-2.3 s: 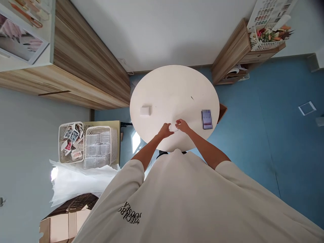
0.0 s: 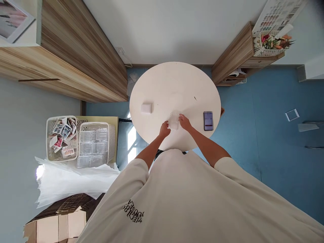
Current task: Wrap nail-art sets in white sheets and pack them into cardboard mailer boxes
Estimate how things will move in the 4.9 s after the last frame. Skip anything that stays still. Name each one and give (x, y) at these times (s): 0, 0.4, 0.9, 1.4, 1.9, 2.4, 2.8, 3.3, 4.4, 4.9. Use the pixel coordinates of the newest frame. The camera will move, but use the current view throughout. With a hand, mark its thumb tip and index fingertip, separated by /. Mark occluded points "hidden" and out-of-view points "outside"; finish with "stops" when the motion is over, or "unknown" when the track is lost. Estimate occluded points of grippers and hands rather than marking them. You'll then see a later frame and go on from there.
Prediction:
card of dark press-on nails: hidden hidden hidden hidden hidden hidden hidden (115, 130) (176, 126) (176, 125)
left hand: (169, 131)/(168, 122) (166, 128)/(165, 122) (139, 128)/(139, 123) (90, 138)/(92, 133) (64, 140)/(66, 135) (62, 141)/(67, 135) (57, 146)/(61, 140) (114, 133)/(120, 131) (172, 129)/(171, 123) (170, 124)/(169, 119)
right hand: (180, 118)/(179, 115) (181, 119)/(179, 118) (158, 119)/(156, 120) (117, 130)/(115, 132) (94, 138)/(92, 139) (93, 137)/(92, 138) (92, 140)/(91, 141) (125, 123)/(125, 123) (180, 127)/(179, 126) (182, 121)/(181, 119)

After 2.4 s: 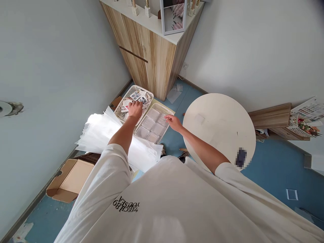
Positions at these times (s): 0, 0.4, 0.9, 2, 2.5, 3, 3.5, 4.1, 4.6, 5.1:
card of dark press-on nails: hidden hidden (196, 124) (220, 146) (220, 145) (220, 145) (220, 142) (216, 143) stops
left hand: (141, 108)/(143, 105) (143, 110)/(145, 107) (192, 126)/(192, 127) (212, 147)/(211, 142) (212, 142)/(211, 137) (216, 140)/(215, 134) (214, 140)/(215, 135) (211, 144)/(213, 139) (209, 149)/(213, 148) (209, 148)/(213, 147)
right hand: (167, 119)/(163, 118) (166, 120)/(163, 120) (194, 123)/(194, 123) (219, 149)/(218, 147) (223, 145)/(221, 143) (226, 142)/(223, 139) (227, 142)/(223, 138) (222, 146)/(219, 142) (218, 154)/(214, 149) (218, 153)/(213, 149)

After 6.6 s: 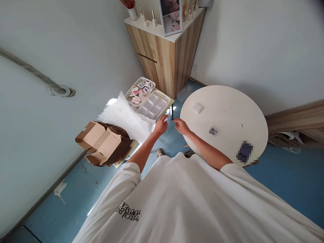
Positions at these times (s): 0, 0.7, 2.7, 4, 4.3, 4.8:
clear plastic hinged case: (213, 132) (213, 132) (213, 132) (213, 132) (214, 132) (210, 125)
card of dark press-on nails: (213, 132) (213, 132) (213, 132) (213, 132) (214, 132) (210, 125)
thin white wrapping sheet: (127, 117) (121, 118) (235, 121) (264, 110) (267, 107) (267, 107)
left hand: (166, 123)/(170, 116) (136, 131)/(137, 121) (212, 125)/(211, 119) (208, 132)/(213, 127) (209, 133)/(214, 129) (206, 128)/(209, 122)
right hand: (176, 124)/(171, 122) (143, 131)/(145, 130) (227, 136)/(227, 133) (221, 146)/(226, 140) (222, 147)/(227, 142) (213, 142)/(216, 137)

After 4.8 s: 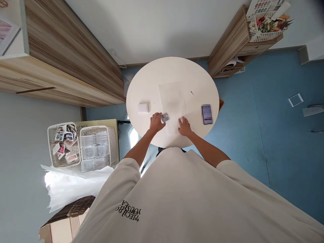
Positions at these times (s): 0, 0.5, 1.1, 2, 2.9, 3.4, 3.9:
clear plastic hinged case: (165, 117) (173, 122) stops
card of dark press-on nails: (165, 117) (173, 122) (173, 121) (173, 121) hidden hidden hidden
thin white wrapping sheet: (173, 106) (173, 106) (167, 109) (181, 108) (164, 104) (165, 101) (166, 103)
left hand: (164, 123)/(163, 114) (171, 127)/(172, 118) (171, 126)/(172, 116) (171, 128)/(170, 126) (166, 120)/(167, 119) (170, 126)/(173, 121) (169, 125)/(171, 120)
right hand: (179, 128)/(179, 119) (180, 135)/(178, 129) (182, 133)/(180, 132) (181, 124)/(180, 123) (176, 127)/(172, 122) (177, 127)/(172, 122) (178, 124)/(173, 121)

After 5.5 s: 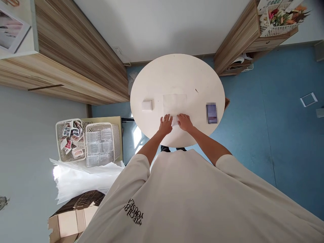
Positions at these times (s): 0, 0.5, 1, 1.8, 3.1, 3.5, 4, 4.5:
left hand: (170, 127)/(173, 117) (171, 127)/(174, 118) (173, 129)/(174, 120) (174, 128)/(178, 119) (174, 122)/(175, 109) (165, 122)/(162, 119) (167, 123)/(165, 120) (167, 121)/(163, 117)
right hand: (179, 121)/(177, 117) (179, 127)/(177, 118) (179, 128)/(177, 120) (185, 119)/(187, 113) (178, 122)/(177, 119) (176, 125)/(174, 120) (174, 127)/(172, 119) (173, 129)/(170, 121)

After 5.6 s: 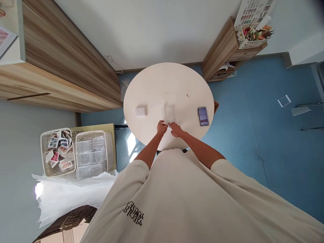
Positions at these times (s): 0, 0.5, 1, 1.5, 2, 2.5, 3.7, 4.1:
left hand: (167, 126)/(165, 122) (167, 125)/(168, 121) (166, 129)/(170, 122) (164, 130)/(170, 122) (167, 133)/(172, 122) (165, 131)/(169, 122) (166, 127)/(171, 121) (168, 128)/(170, 125)

